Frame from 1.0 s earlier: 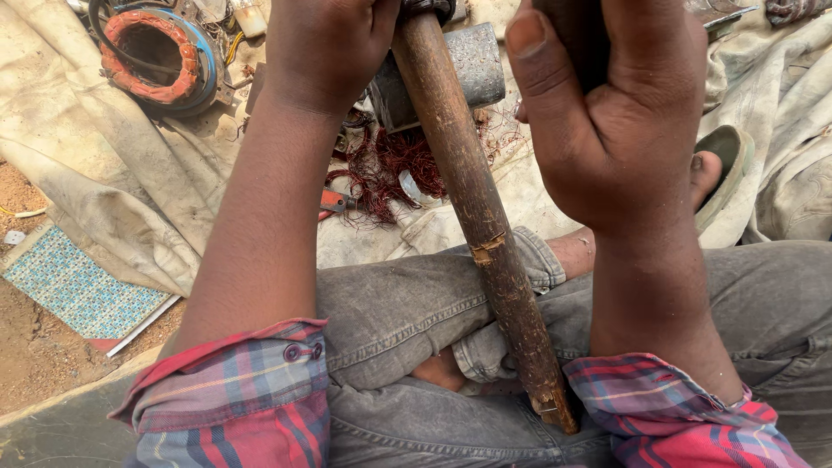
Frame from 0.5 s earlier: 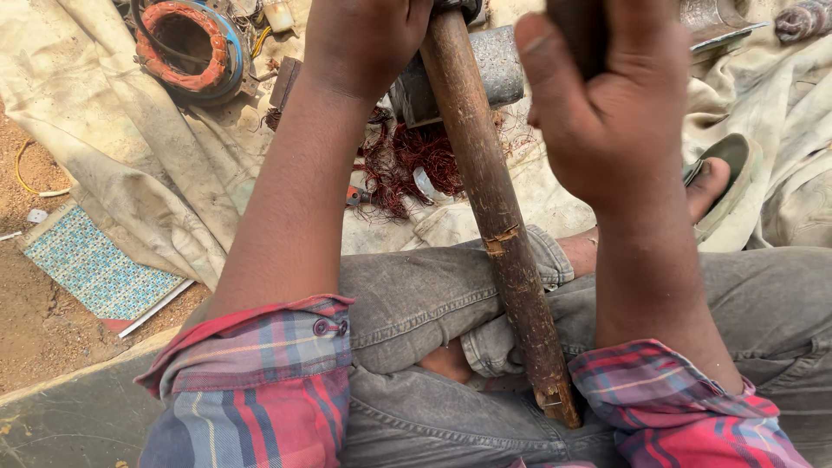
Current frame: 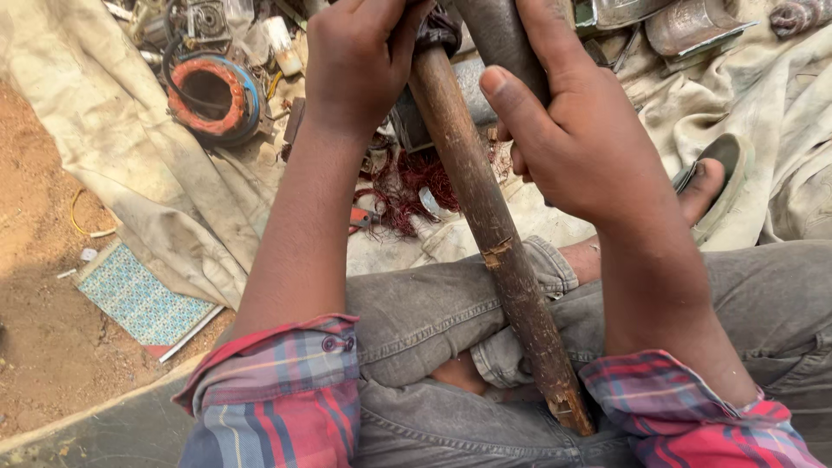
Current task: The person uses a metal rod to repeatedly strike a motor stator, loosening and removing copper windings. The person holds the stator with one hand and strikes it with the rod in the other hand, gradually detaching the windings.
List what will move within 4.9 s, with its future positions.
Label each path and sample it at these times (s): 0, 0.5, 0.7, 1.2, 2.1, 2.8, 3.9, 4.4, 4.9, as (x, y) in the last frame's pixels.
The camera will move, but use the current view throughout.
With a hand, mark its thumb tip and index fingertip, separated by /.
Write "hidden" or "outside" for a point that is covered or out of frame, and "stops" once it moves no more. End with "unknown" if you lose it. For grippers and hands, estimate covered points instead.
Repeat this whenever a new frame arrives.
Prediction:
dark metal rod: (501, 36) (607, 14) (489, 35) (593, 3) outside (640, 4) (755, 26) (668, 17) (698, 24)
left hand: (424, 6)/(419, 2) outside (426, 3)/outside outside outside outside unknown
right hand: (500, 97)/(520, 4) (566, 37)/outside (494, 69)/outside outside (550, 57)/outside (538, 84)/outside (574, 85)/outside (539, 81)/(573, 18) (628, 35)/outside

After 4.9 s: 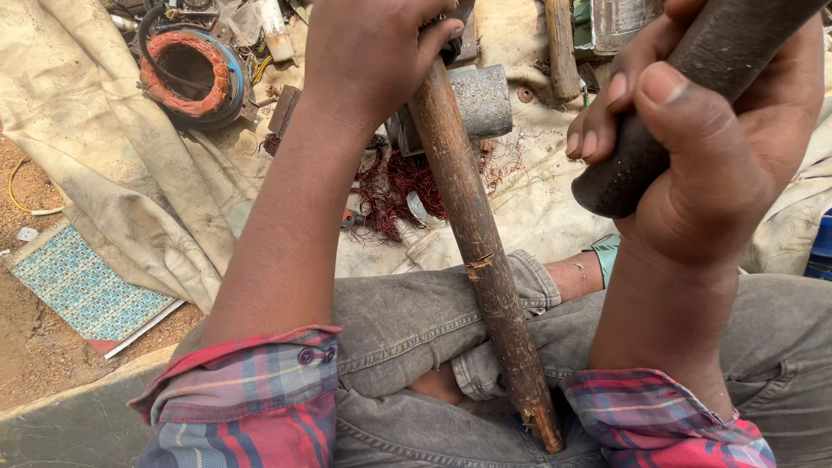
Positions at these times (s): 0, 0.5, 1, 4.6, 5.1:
dark metal rod: (722, 65) (541, 53) (520, 83) (433, 33) (653, 68)
motor stator with copper windings: (449, 36) (421, 4) (436, 11) (415, 23) (415, 17)
left hand: (452, 29)/(442, 5) (440, 67)/(426, 35) outside outside unknown
right hand: (655, 66)/(683, 12) (529, 99)/(570, 66) (485, 68)/(471, 41) (453, 75)/outside (613, 131)/(632, 72)

